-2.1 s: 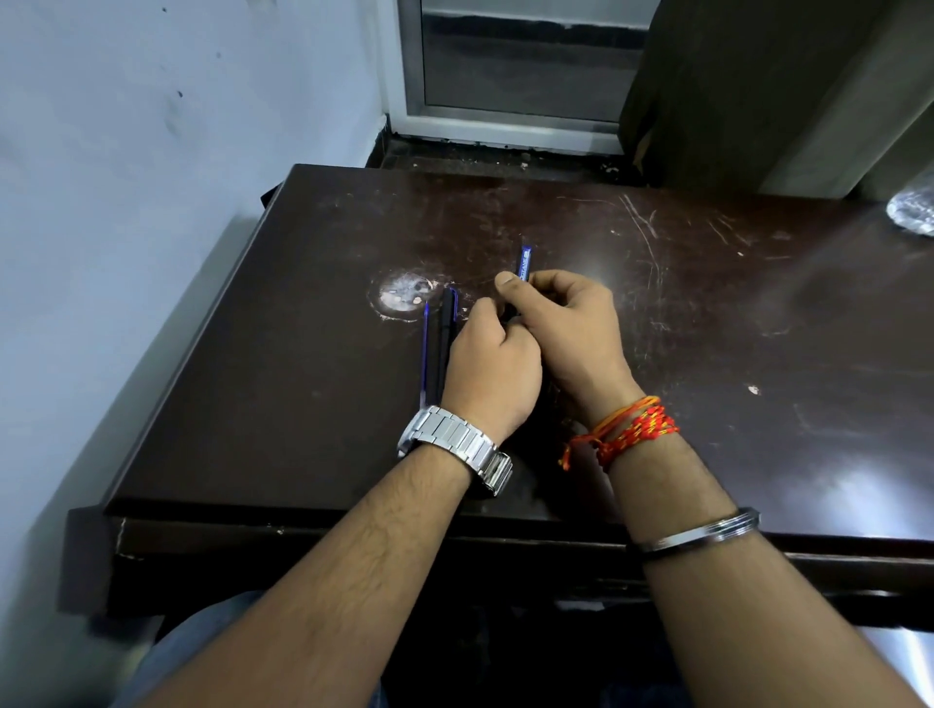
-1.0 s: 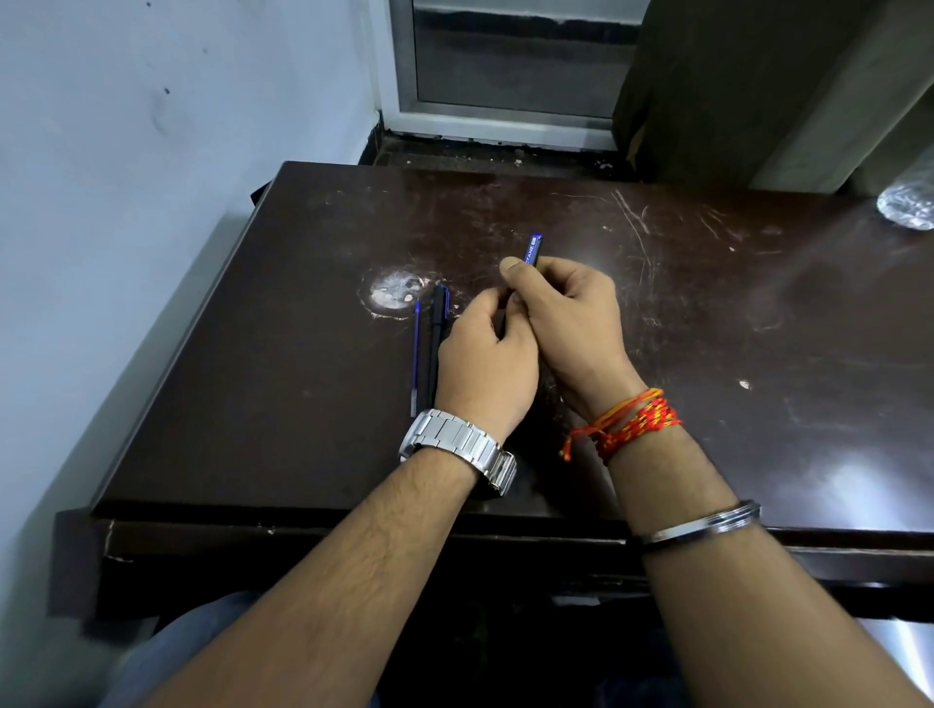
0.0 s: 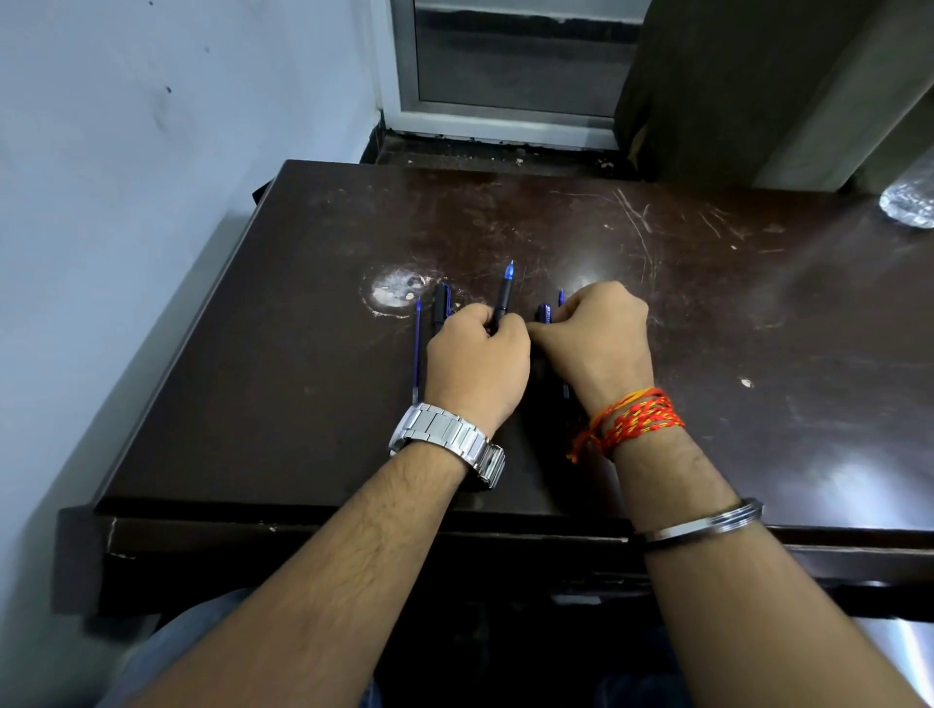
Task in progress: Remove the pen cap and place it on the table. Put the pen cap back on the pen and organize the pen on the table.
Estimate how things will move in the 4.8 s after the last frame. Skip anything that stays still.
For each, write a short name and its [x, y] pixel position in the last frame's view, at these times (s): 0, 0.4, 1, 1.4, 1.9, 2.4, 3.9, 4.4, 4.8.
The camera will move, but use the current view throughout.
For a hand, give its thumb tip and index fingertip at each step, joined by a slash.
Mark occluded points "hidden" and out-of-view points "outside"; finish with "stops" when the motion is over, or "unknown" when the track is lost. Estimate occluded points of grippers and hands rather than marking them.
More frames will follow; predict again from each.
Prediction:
black pen barrel: [493, 330] [511, 324] [511, 324] [509, 324] [505, 328] [501, 326] [503, 352] stops
black pen grip with blue tip: [505, 289] [511, 274] [518, 272] [515, 273] [516, 274] [510, 271] [539, 298] [535, 317] [524, 316]
left hand: [506, 316]/[508, 347] [529, 310]/[524, 317] [518, 320]/[517, 330] [521, 318]/[520, 323] [513, 326]/[514, 331] [510, 323]/[512, 329] [520, 339]/[510, 321] [514, 334]/[505, 319] [513, 335]/[505, 330]
right hand: [536, 321]/[560, 334] [515, 246]/[522, 297] [497, 265]/[517, 258] [518, 271]/[521, 252] [504, 271]/[526, 252] [502, 265]/[528, 248] [539, 306]/[534, 299] [529, 315]/[558, 309] [515, 309]/[534, 312]

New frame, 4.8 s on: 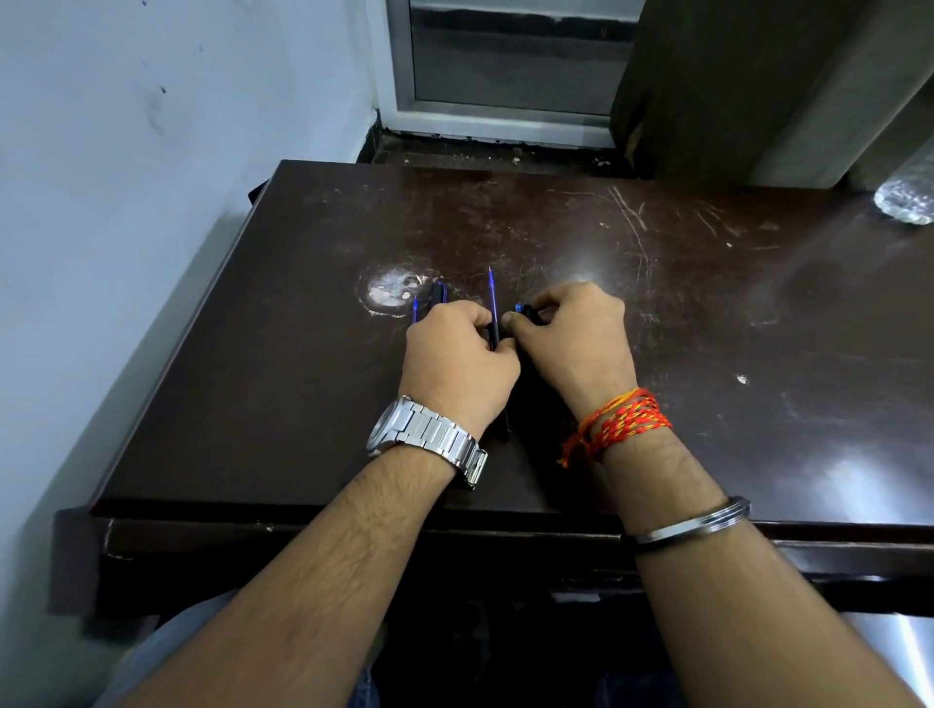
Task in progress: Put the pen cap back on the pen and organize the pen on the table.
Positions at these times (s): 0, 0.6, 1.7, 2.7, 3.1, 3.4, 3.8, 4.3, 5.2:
black pen barrel: [496, 350] [512, 344] [501, 367] [501, 369] [499, 369] [480, 333] hidden hidden hidden
blue ink refill: [495, 314] [518, 293] [549, 338] [569, 346] [573, 350] hidden hidden hidden hidden
blue ink refill: [414, 314] [414, 314] [414, 314] [414, 314] [414, 314] [414, 314] [414, 314] [412, 306] [517, 284]
left hand: [508, 333]/[500, 328] [523, 341]/[518, 325] [518, 346]/[505, 339] [518, 343]/[505, 338] [513, 343]/[499, 341] [492, 320]/[489, 325] [415, 330]/[403, 342] [410, 332]/[404, 343] [467, 293]/[501, 312]
right hand: [511, 307]/[529, 310] [510, 280]/[512, 309] [564, 318]/[573, 321] [570, 320]/[580, 319] [561, 298]/[569, 320] [551, 285]/[548, 301] [532, 294]/[525, 304] [511, 297]/[508, 305] [510, 255]/[512, 272]

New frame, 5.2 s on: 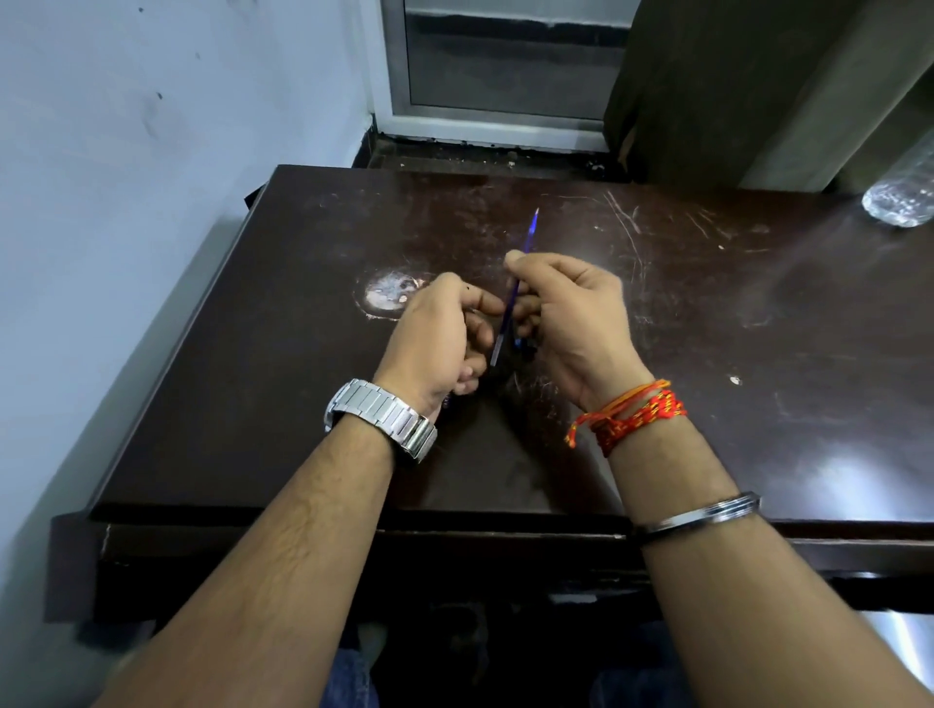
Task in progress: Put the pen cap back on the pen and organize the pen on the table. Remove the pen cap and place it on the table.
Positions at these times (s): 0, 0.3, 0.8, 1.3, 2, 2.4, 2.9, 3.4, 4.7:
black pen barrel: hidden [480, 358] [497, 383] [487, 357] [477, 345] [498, 366] [503, 377] [496, 369] [486, 349]
black pen grip with blue tip: [518, 325] [518, 325] [518, 325] [518, 325] [503, 324] [533, 242] [527, 236] [523, 240] [490, 259]
blue ink refill: [515, 288] [560, 248] [562, 249] [492, 295] [468, 285] [497, 306] [514, 309] [506, 304] hidden
left hand: [464, 297]/[498, 315] [497, 320]/[512, 321] [524, 359]/[536, 354] [500, 324]/[520, 316] [486, 312]/[486, 297] [517, 338]/[515, 324] [524, 347]/[528, 331] [521, 337]/[523, 313] [508, 312]/[509, 297]
right hand: [506, 259]/[508, 276] [556, 217]/[555, 232] [557, 218]/[554, 230] [537, 249]/[538, 305] [504, 325]/[524, 329] [533, 246]/[526, 274] [526, 242]/[519, 261] [524, 244]/[513, 265] [492, 269]/[498, 304]

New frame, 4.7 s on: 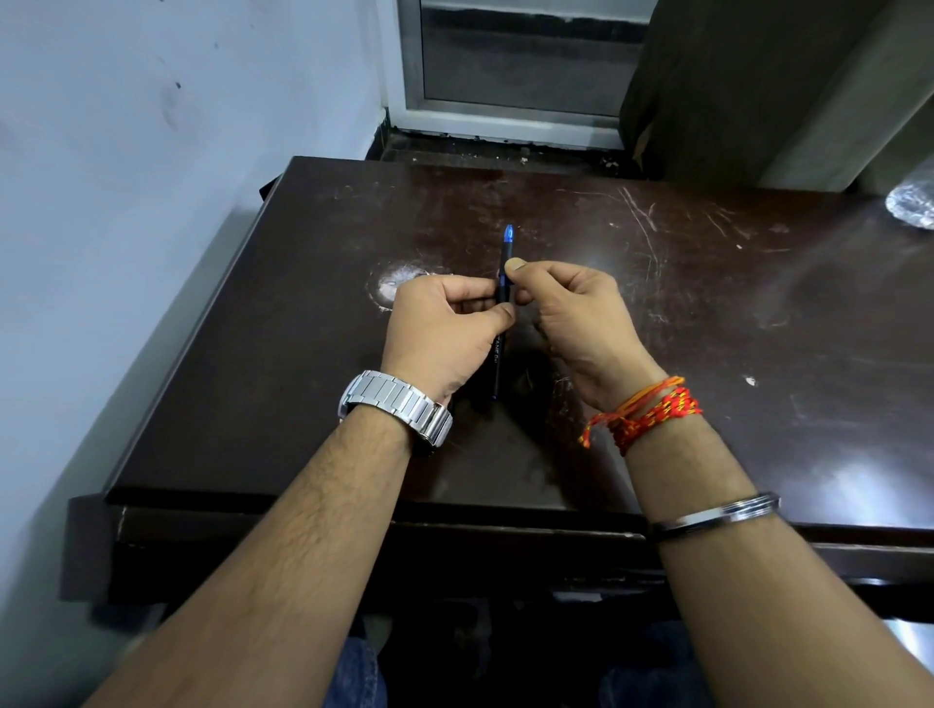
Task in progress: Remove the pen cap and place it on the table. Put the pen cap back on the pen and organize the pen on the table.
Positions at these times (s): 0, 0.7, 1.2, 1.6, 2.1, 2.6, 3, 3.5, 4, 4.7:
black pen grip with blue tip: [506, 253] [510, 258] [519, 260] [518, 261] [518, 259] [517, 259] [506, 262] [511, 264] [505, 265] [494, 270]
left hand: [523, 306]/[524, 291] [522, 308]/[510, 292] [528, 314]/[519, 304] [528, 318]/[518, 304] [521, 316]/[510, 301] [522, 321]/[507, 306] [518, 307]/[519, 306] [528, 316]/[512, 318] [524, 310]/[506, 311] [514, 306]/[505, 310]
right hand: [507, 263]/[513, 299] [492, 266]/[515, 279] [493, 268]/[521, 280] [493, 276]/[508, 286] [486, 270]/[494, 290] [484, 269]/[507, 287] [490, 274]/[490, 292] [494, 274]/[495, 296] [499, 259]/[503, 294] [543, 320]/[547, 321]

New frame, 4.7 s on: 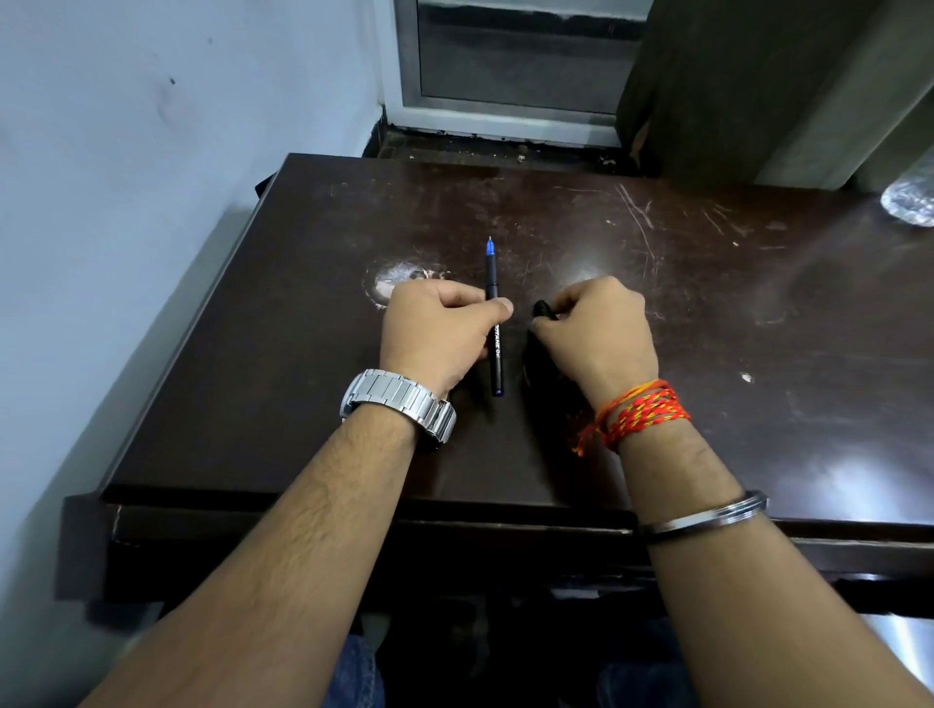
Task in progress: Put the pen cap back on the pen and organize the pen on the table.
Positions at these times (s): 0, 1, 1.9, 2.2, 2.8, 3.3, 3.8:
black pen cap with blue clip: [543, 312] [554, 250] [513, 270] [464, 250] [426, 293] stops
black pen barrel: [495, 345] [519, 386] [511, 366] [455, 342] [423, 366] [431, 366] [433, 368]
black pen grip with blue tip: [490, 267] [539, 304] hidden hidden hidden hidden hidden
left hand: [511, 303]/[502, 307] [545, 350]/[529, 344] [526, 321]/[532, 320] [476, 290]/[470, 296] [446, 305]/[419, 323] [450, 310]/[424, 324] [452, 315]/[426, 324]
right hand: [540, 317]/[544, 318] [561, 245]/[536, 251] [520, 266]/[498, 238] [539, 266]/[535, 230] [536, 269]/[526, 265] [585, 301]/[583, 304] [570, 324]/[580, 327]

